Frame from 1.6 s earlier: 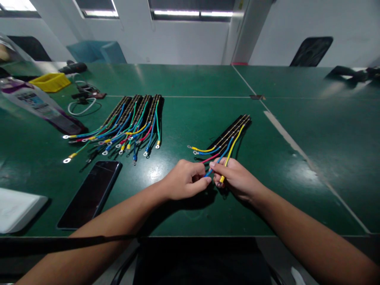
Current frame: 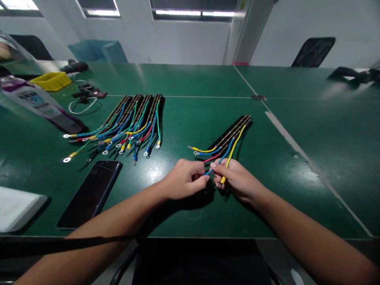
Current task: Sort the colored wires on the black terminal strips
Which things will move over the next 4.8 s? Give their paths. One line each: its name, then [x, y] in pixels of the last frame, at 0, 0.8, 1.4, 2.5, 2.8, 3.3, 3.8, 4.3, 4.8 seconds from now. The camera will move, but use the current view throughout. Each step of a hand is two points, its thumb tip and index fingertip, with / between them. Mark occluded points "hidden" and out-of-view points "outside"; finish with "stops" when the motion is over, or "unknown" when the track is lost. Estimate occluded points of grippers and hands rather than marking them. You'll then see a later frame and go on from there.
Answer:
left hand: [207, 178]/[200, 183] [200, 168]/[197, 171] [191, 156]/[196, 152] [209, 177]/[203, 181] [209, 176]/[205, 179] [210, 177]/[206, 181] [210, 174]/[205, 176] [210, 177]/[205, 180] [210, 178]/[206, 180]
right hand: [210, 163]/[213, 173] [223, 150]/[215, 164] [215, 158]/[219, 166] [211, 160]/[213, 171] [211, 160]/[214, 170] stops

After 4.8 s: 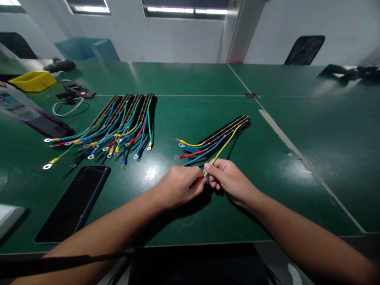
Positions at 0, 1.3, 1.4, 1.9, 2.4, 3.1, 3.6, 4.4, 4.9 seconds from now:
left hand: [203, 180]/[199, 183] [203, 178]/[199, 181] [206, 180]/[200, 182] [209, 175]/[210, 184] [211, 178]/[209, 189] [211, 179]/[210, 188] [211, 177]/[208, 187] stops

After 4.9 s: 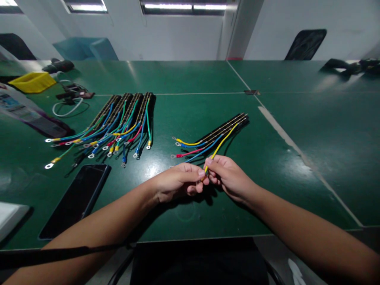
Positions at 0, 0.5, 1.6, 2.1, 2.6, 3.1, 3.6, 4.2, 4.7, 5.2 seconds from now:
left hand: [207, 174]/[206, 183] [207, 171]/[206, 180] [207, 171]/[202, 181] [207, 171]/[200, 180] [207, 171]/[199, 180] [206, 174]/[201, 180] [207, 172]/[201, 178] [201, 174]/[196, 177] stops

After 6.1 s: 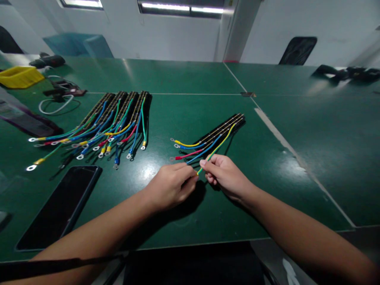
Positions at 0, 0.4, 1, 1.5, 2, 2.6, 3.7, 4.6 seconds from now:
left hand: [195, 178]/[194, 181] [195, 177]/[193, 178] [196, 178]/[193, 180] [196, 179]/[193, 180] [197, 179]/[194, 180] [195, 176]/[192, 180] [201, 180]/[195, 183] [202, 177]/[204, 184]

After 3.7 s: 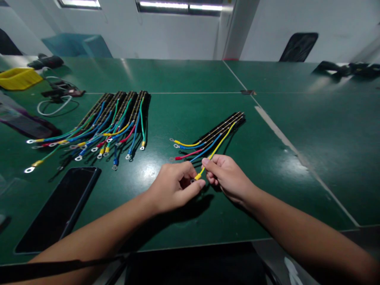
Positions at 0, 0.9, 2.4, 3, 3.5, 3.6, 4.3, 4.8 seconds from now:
left hand: [201, 180]/[195, 183] [202, 178]/[204, 184] [204, 178]/[199, 186] [206, 179]/[201, 188] [206, 180]/[199, 188] [206, 180]/[204, 189] [206, 180]/[200, 188] [206, 181]/[197, 188]

